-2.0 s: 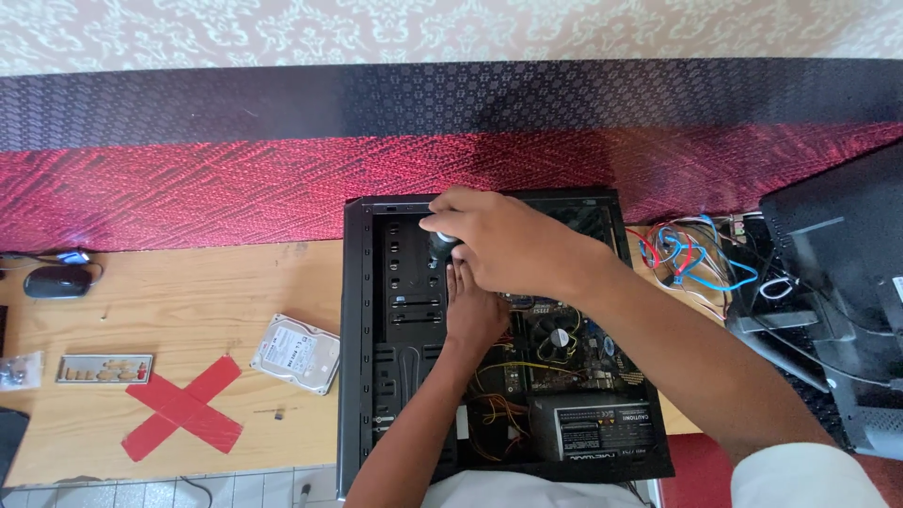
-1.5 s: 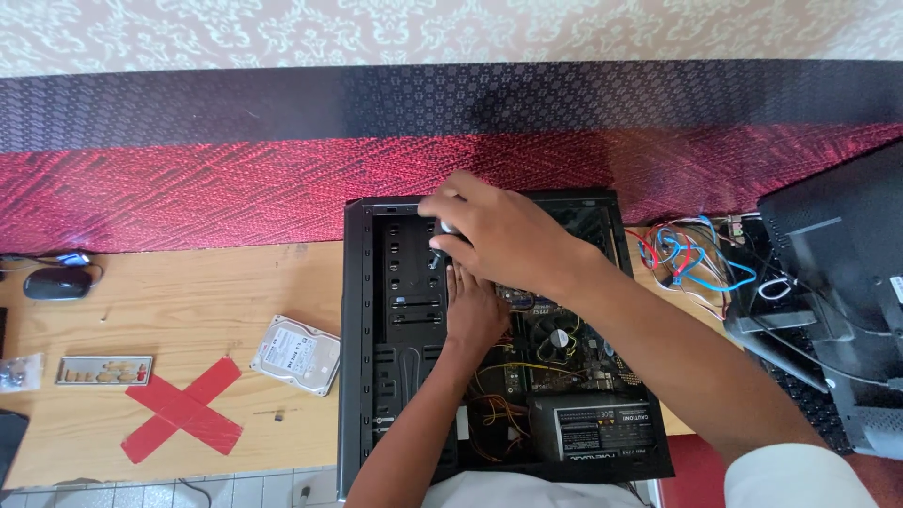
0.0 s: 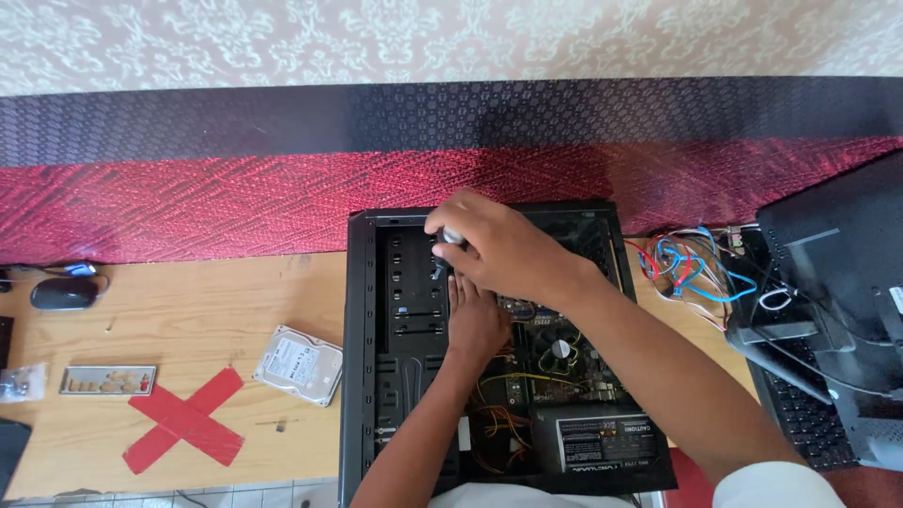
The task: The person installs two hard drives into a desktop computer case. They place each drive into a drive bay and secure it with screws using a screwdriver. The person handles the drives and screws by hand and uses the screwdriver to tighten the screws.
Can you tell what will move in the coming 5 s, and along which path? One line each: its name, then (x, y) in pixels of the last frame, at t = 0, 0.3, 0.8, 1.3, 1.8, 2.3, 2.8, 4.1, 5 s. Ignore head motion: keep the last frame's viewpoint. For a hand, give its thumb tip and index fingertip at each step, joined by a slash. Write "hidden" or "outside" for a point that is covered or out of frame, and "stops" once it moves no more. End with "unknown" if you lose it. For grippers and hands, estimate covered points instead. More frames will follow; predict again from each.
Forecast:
right hand: (441, 253)/(431, 236) (456, 246)/(434, 237) (451, 253)/(447, 233) (441, 260)/(439, 243) (441, 237)/(442, 221) (447, 250)/(446, 222) (450, 246)/(427, 233) (454, 253)/(426, 234) (434, 263)/(430, 221)

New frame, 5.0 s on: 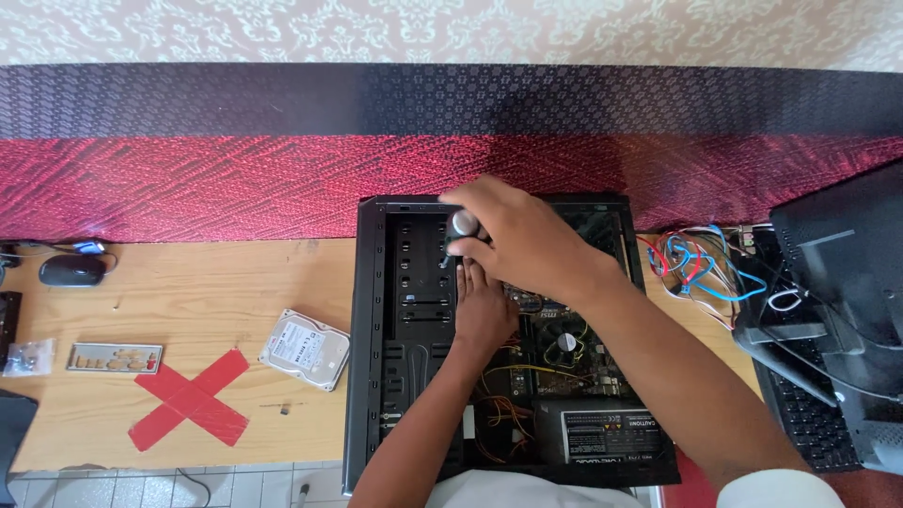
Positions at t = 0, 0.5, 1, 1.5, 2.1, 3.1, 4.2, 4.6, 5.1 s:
green-handled screwdriver: (457, 234) (461, 236) (453, 230) (442, 236) (451, 233) (452, 232) (440, 236) (477, 246) (728, 418)
left hand: (507, 300)/(492, 257) (512, 301)/(493, 269) (511, 299)/(494, 260) (508, 299)/(491, 258) (506, 299)/(490, 270) (508, 302)/(492, 257) (518, 301)/(512, 271) (521, 299)/(501, 264) (511, 306)/(495, 279)
right hand: (449, 248)/(446, 206) (467, 241)/(457, 220) (442, 238)/(454, 208) (455, 228)/(434, 206) (448, 236)/(431, 212) (462, 229)/(431, 197) (428, 261)/(422, 209) (527, 294)/(554, 295) (745, 438)/(700, 420)

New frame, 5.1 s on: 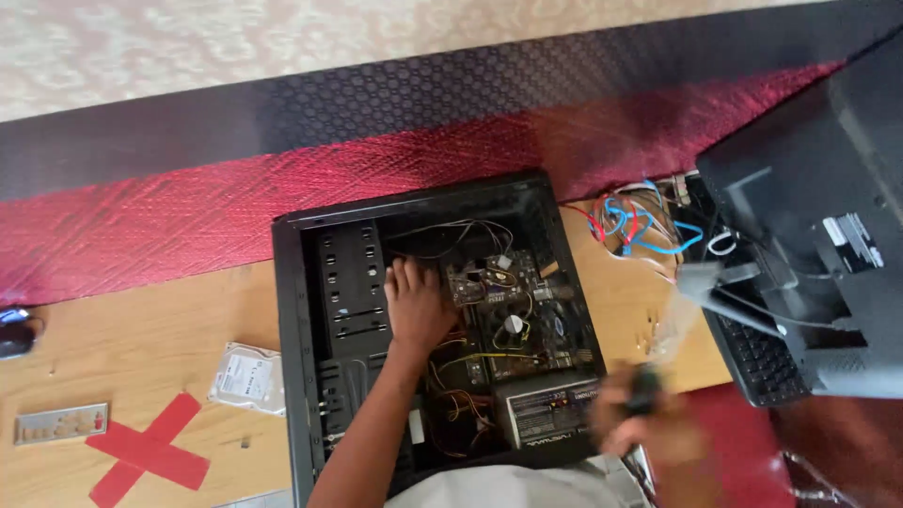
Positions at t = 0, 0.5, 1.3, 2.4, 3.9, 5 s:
green-handled screwdriver: (649, 378) (666, 336) (677, 311) (705, 284) (696, 318) (506, 405)
left hand: (448, 297)/(427, 273) (441, 306)/(429, 284) (441, 298)/(434, 292) (442, 299)/(437, 293) (470, 362)/(475, 351) (413, 428)/(393, 432)
right hand: (664, 396)/(625, 384) (650, 363)/(662, 359) (663, 331)/(673, 334) (651, 291)/(673, 298) (638, 332)/(667, 336) (540, 416)/(520, 377)

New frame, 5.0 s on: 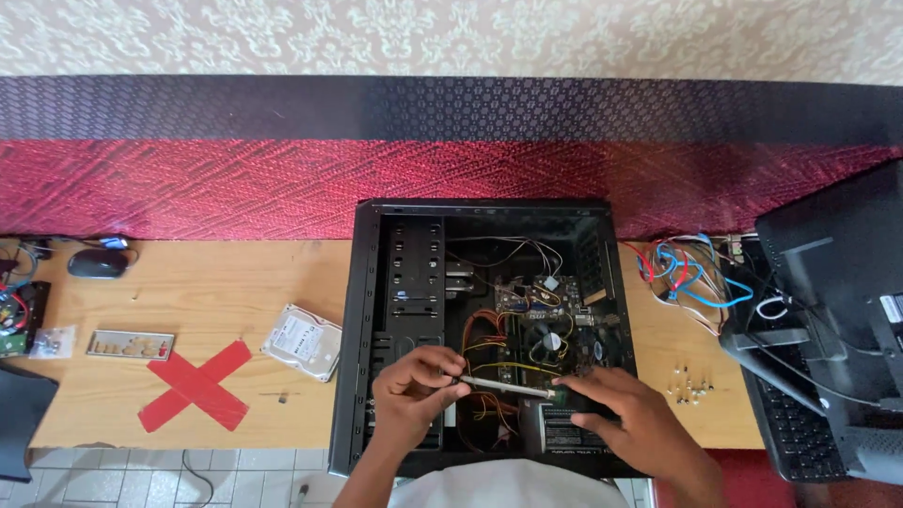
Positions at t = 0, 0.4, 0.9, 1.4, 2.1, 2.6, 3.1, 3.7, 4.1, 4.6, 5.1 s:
green-handled screwdriver: (547, 394) (545, 398) (556, 410) (568, 408) (529, 400) (584, 336) (582, 260) (465, 236) (459, 239) (396, 226) (389, 216)
small metal screw: (457, 377) (459, 387) hidden hidden hidden hidden (478, 232) (398, 254) (395, 257) (385, 255) (383, 254)
left hand: (464, 390)/(448, 387) (469, 398)/(464, 382) (477, 420)/(477, 406) (472, 437)/(469, 427) (454, 406)/(454, 386) (515, 330)/(527, 306) (487, 304)/(492, 275) (481, 292)/(480, 288) (480, 289)/(480, 288) (476, 292)/(481, 288) (459, 307)/(473, 287)
right hand: (574, 417)/(560, 378) (576, 420)/(559, 381) (590, 427)/(566, 393) (634, 414)/(620, 383) (582, 386)/(560, 392) (642, 359)/(618, 348) (647, 270)/(633, 271) (496, 224)/(501, 215) (482, 230)/(488, 219) (402, 239)/(381, 206) (389, 237)/(382, 208)

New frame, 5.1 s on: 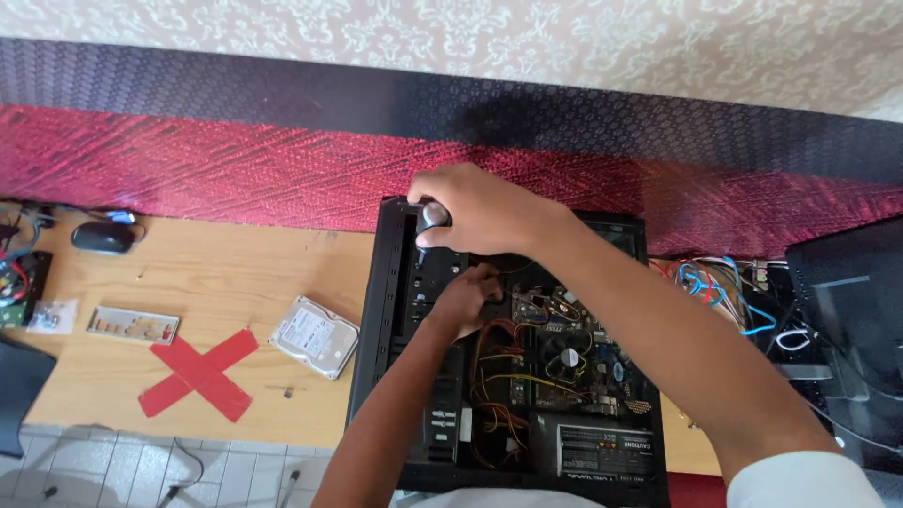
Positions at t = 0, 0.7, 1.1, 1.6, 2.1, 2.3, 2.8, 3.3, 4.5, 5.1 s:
green-handled screwdriver: (429, 226) (423, 234) (426, 228) (434, 239) (445, 240) (438, 252) (442, 248) (430, 245) (432, 244) (438, 243)
small metal screw: (419, 265) hidden hidden hidden (441, 282) stops
left hand: (478, 316)/(494, 297) (477, 305)/(487, 301) (481, 305)/(492, 304) (496, 315)/(490, 310) stops
right hand: (427, 248)/(422, 217) (413, 253)/(413, 234) (423, 222)/(411, 215) (435, 233)/(425, 221) (427, 243)/(431, 215) (451, 245)/(429, 236) (438, 234)/(425, 208) (443, 233)/(416, 223) (427, 240)/(436, 221) (433, 245)/(430, 223)

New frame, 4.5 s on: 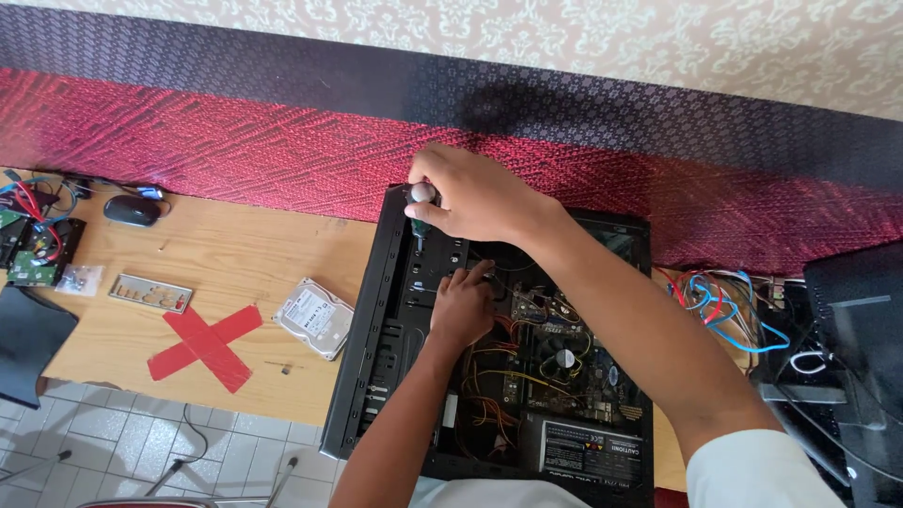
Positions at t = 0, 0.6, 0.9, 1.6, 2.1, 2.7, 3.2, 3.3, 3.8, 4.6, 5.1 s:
green-handled screwdriver: (420, 217) (427, 216) (429, 222) (425, 215) (427, 206) (430, 210) (433, 207) (432, 204) (416, 211) (423, 197) (424, 199)
left hand: (487, 302)/(487, 302) (486, 303)/(488, 301) (485, 303)/(489, 299) (487, 304)/(491, 300) (416, 261)/(416, 242) (422, 261)/(418, 252) stops
right hand: (416, 213)/(426, 194) (422, 218)/(419, 196) (433, 220)/(424, 219) (434, 205)/(410, 204) (448, 206)/(423, 195) (443, 213)/(419, 203) (430, 209)/(426, 173) (431, 203)/(426, 180) (407, 202)/(388, 180) (408, 214)/(408, 188) (447, 183)/(415, 180)

